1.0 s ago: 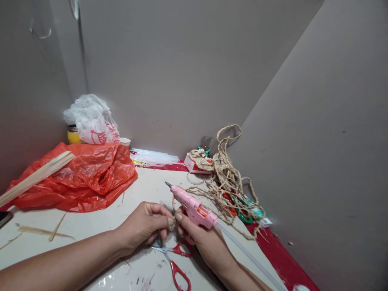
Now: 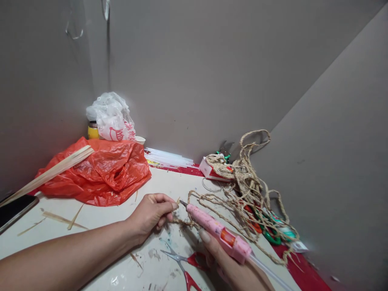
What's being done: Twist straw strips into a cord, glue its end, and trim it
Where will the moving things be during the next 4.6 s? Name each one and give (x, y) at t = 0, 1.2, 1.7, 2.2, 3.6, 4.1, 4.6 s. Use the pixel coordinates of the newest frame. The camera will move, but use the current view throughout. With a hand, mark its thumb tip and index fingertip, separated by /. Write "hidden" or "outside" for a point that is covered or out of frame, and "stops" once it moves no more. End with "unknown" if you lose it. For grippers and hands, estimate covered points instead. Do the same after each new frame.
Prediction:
pink hot glue gun: (218, 231) (216, 233) (224, 227) (229, 230) (234, 229) (235, 233) (236, 230)
twisted straw cord: (184, 221) (182, 222) (184, 217) (189, 216) (195, 218) stops
left hand: (178, 205)/(175, 208) (178, 205)/(175, 210) (174, 205)/(173, 210) (172, 212)/(173, 220) (226, 283)/(217, 271) unknown
right hand: (202, 235)/(193, 225) (198, 233)/(189, 213) (205, 225)/(203, 243) (207, 230)/(214, 256) (224, 228)/(227, 233) (226, 229)/(229, 231) (226, 228)/(228, 221)

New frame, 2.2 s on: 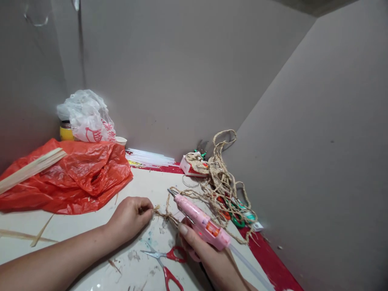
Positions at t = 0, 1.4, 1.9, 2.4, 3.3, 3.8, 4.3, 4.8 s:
pink hot glue gun: (201, 222) (206, 221) (206, 224) (206, 221) (221, 216) (207, 224) (206, 226) (206, 227)
left hand: (152, 212)/(153, 220) (196, 272)/(190, 262) unknown
right hand: (182, 225)/(188, 249) (198, 221)/(200, 225) (199, 222)/(202, 223) (199, 221)/(201, 214) (206, 220)/(201, 238) (192, 233)/(189, 255) (189, 236)/(187, 259) (189, 235)/(187, 258)

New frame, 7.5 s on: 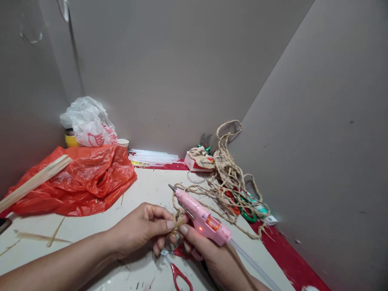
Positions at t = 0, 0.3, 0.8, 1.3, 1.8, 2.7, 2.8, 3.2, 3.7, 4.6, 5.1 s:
pink hot glue gun: (203, 218) (202, 218) (203, 221) (204, 221) (207, 216) (206, 223) (205, 224) (204, 226) (207, 225) (194, 224) (194, 225)
twisted straw cord: (177, 224) (177, 226) (179, 232) (179, 222) (180, 224) (176, 230) (176, 231) (177, 231) (177, 228) (161, 222) (159, 223)
left hand: (179, 223)/(178, 236) (177, 227)/(175, 235) (179, 233)/(175, 242) (183, 224)/(176, 236) (182, 228)/(181, 230) (179, 223)/(174, 241) (178, 226)/(176, 240) (177, 232)/(178, 238) (177, 232)/(177, 236) (160, 199)/(159, 201) (160, 201)/(158, 202)
right hand: (180, 224)/(177, 234) (181, 226)/(176, 226) (181, 233)/(181, 241) (181, 227)/(181, 235) (186, 217)/(188, 231) (181, 224)/(188, 234) (181, 225)/(186, 234) (180, 228)/(180, 231) (181, 223)/(179, 222) (179, 224)/(173, 219) (177, 226)/(171, 220)

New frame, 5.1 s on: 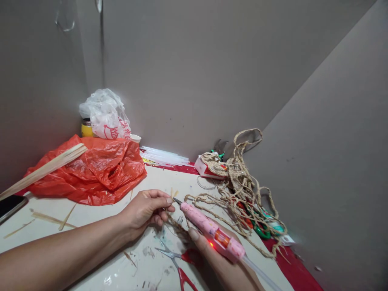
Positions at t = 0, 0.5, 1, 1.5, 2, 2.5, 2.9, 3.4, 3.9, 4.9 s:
pink hot glue gun: (212, 231) (211, 231) (211, 231) (211, 232) (211, 231) (222, 226) (244, 257) outside outside outside
twisted straw cord: (174, 223) (174, 223) (174, 223) (174, 222) (176, 223) (180, 224) (185, 227) (187, 231) (181, 220) (184, 225)
left hand: (173, 200)/(170, 202) (173, 200)/(172, 202) (174, 201)/(172, 202) (173, 200)/(169, 201) (175, 202)/(171, 204) (173, 202)/(170, 203) (172, 200)/(168, 200) (174, 205)/(169, 204) (179, 226)/(174, 227) (184, 225)/(175, 229)
right hand: (191, 230)/(183, 222) (190, 229)/(182, 215) (191, 229)/(182, 215) (190, 229)/(182, 226) (190, 228)/(181, 214) (199, 219)/(192, 202) (249, 269)/(253, 269) outside (186, 227)/(181, 229) (190, 233)/(182, 230)

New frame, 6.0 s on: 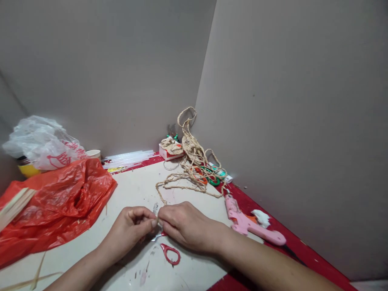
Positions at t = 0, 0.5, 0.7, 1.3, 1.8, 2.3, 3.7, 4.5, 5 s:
twisted straw cord: (159, 218) (153, 202) (146, 195) (142, 193) (133, 195) (134, 191) (125, 204) (137, 171) (142, 179)
left hand: (158, 221)/(156, 227) (139, 205)/(140, 207) (130, 199)/(132, 202) (122, 189)/(122, 195) (120, 189)/(120, 194) (116, 187)/(117, 191) (123, 192)/(125, 195) (105, 183)/(103, 190) (113, 183)/(112, 188)
right hand: (162, 224)/(166, 230) (166, 213)/(165, 214) (173, 215)/(178, 222) (173, 254)/(175, 248) (147, 196)/(139, 196) (141, 196)/(145, 198) (132, 210)/(131, 213) (175, 145)/(174, 147) (162, 215)/(165, 217)

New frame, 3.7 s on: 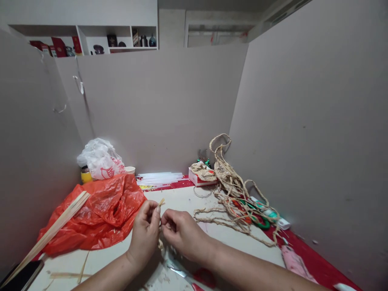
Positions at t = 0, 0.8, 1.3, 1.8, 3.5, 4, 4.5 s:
twisted straw cord: (161, 221) (171, 190) (175, 200) (181, 205) (180, 212) (184, 212) (185, 211)
red-handled scissors: (189, 280) (189, 280) (189, 280) (200, 283) (191, 252) (212, 255) (204, 262)
left hand: (160, 209)/(161, 212) (143, 196)/(139, 203) (149, 198)/(147, 203) (156, 203)/(153, 204) (169, 216)/(168, 217) (171, 219)/(170, 220) (173, 221)/(172, 221)
right hand: (166, 230)/(165, 232) (212, 171)/(210, 173) (198, 246)/(201, 249) outside/(211, 290) (200, 266)/(205, 279) (220, 264)/(222, 287) (207, 281)/(223, 290)

